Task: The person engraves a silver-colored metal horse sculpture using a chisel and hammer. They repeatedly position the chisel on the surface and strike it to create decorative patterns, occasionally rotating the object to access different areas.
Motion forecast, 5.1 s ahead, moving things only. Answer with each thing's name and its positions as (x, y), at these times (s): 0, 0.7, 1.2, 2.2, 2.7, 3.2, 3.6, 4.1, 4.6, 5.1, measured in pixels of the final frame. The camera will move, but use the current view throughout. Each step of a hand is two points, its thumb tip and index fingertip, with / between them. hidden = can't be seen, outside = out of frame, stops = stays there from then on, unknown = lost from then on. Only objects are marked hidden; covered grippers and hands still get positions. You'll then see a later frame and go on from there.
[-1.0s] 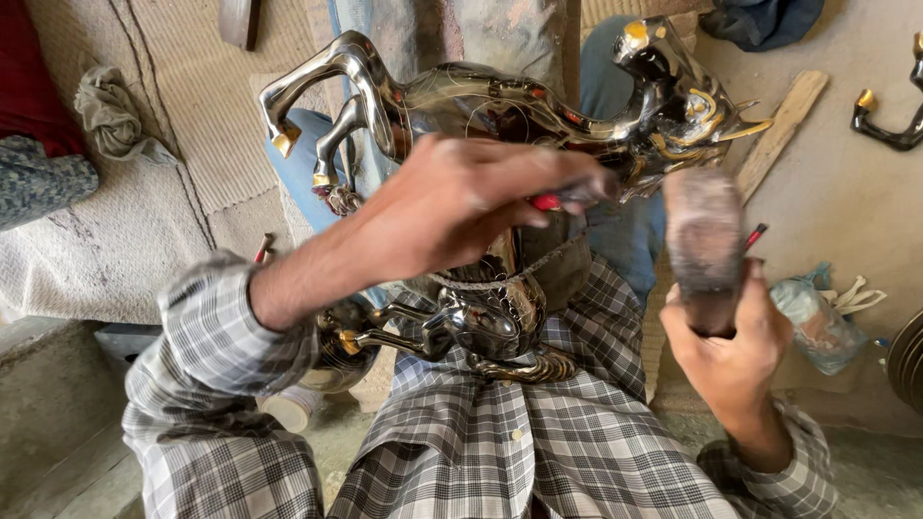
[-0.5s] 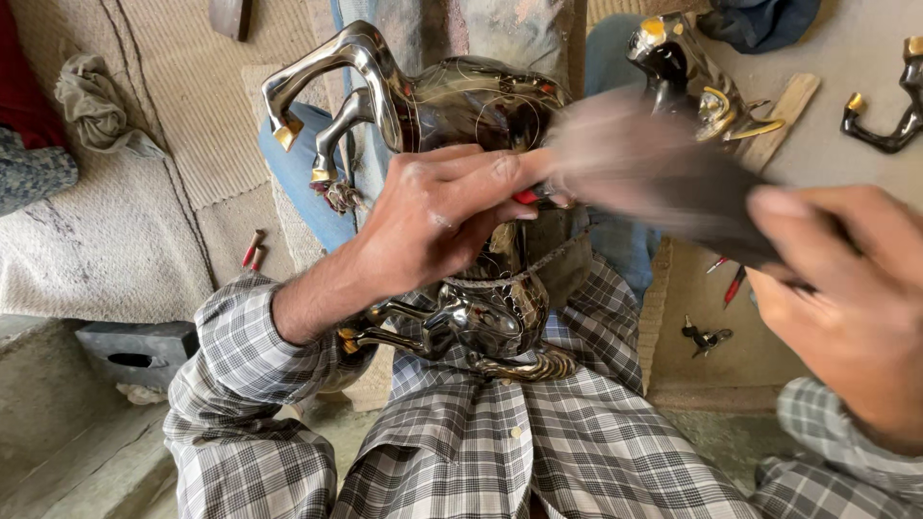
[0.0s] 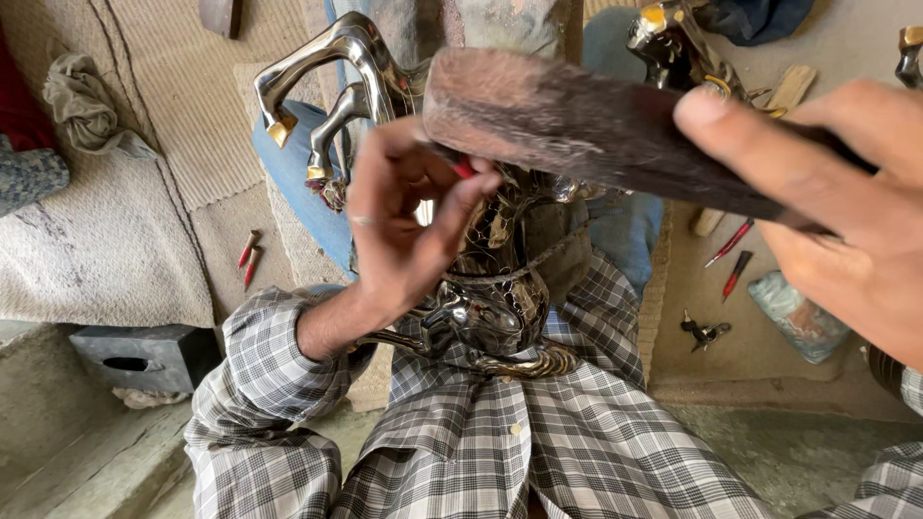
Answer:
red-banded metal chisel: (459, 163) (510, 172) (626, 229) (615, 265) (615, 274) (611, 192) (613, 217) (621, 259) (621, 214) (617, 268)
dark wooden mallet bar: (635, 137) (767, 295) (796, 297) (774, 294) (827, 377) (852, 270) (847, 349) (849, 339) (824, 297) (870, 346)
left hand: (478, 173)/(447, 147) (523, 182)/(529, 135) (575, 229)/(670, 208) (575, 268)/(671, 267) (569, 268)/(656, 286) (566, 198)/(648, 180) (540, 221)/(641, 186) (545, 249)/(663, 235) (557, 210)/(653, 209) (536, 250)/(649, 241)
right hand: (853, 61)/(751, 98) (655, 258)/(772, 243) (669, 297)/(774, 285) (701, 296)/(811, 302) (709, 297)/(771, 313) (718, 284)/(867, 293) (779, 301)/outside (726, 304)/(856, 323) (725, 293)/(866, 295) (770, 310)/(899, 334)

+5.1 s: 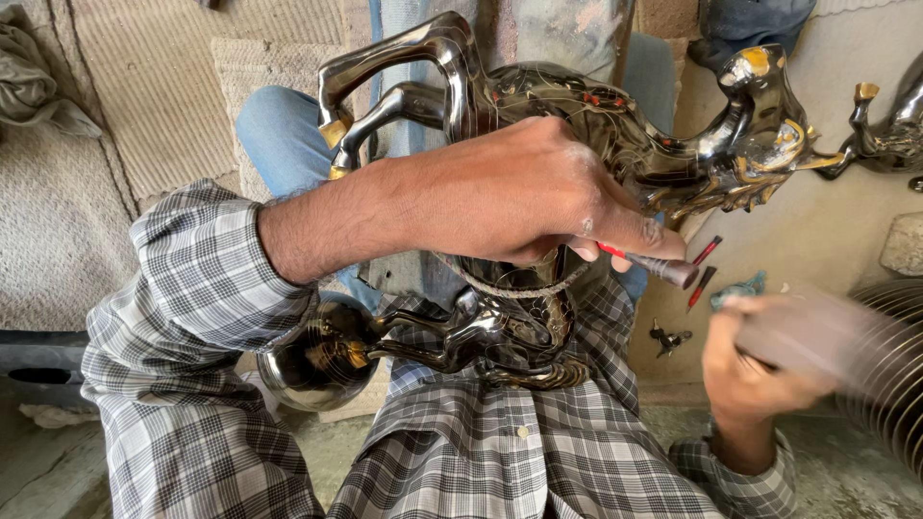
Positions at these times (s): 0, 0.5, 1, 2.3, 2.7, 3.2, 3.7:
red-banded metal chisel: (646, 261) (632, 213) (589, 183) (590, 187) (587, 198) (484, 158) (458, 162)
dark wooden mallet bar: (822, 339) (849, 278) (834, 143) (822, 189) outside outside (552, 14)
left hand: (560, 242)/(683, 236) (556, 219)/(646, 182) (560, 207)/(593, 148) (555, 210)/(594, 147) (542, 217)/(594, 153) (503, 187)/(475, 128) (487, 181)/(443, 140)
right hand: (736, 310)/(852, 328) (761, 281)/(808, 278) (829, 205)/(826, 181) (774, 257)/(867, 178) (828, 268)/(839, 263) (783, 137)/(744, 53) (681, 23)/outside

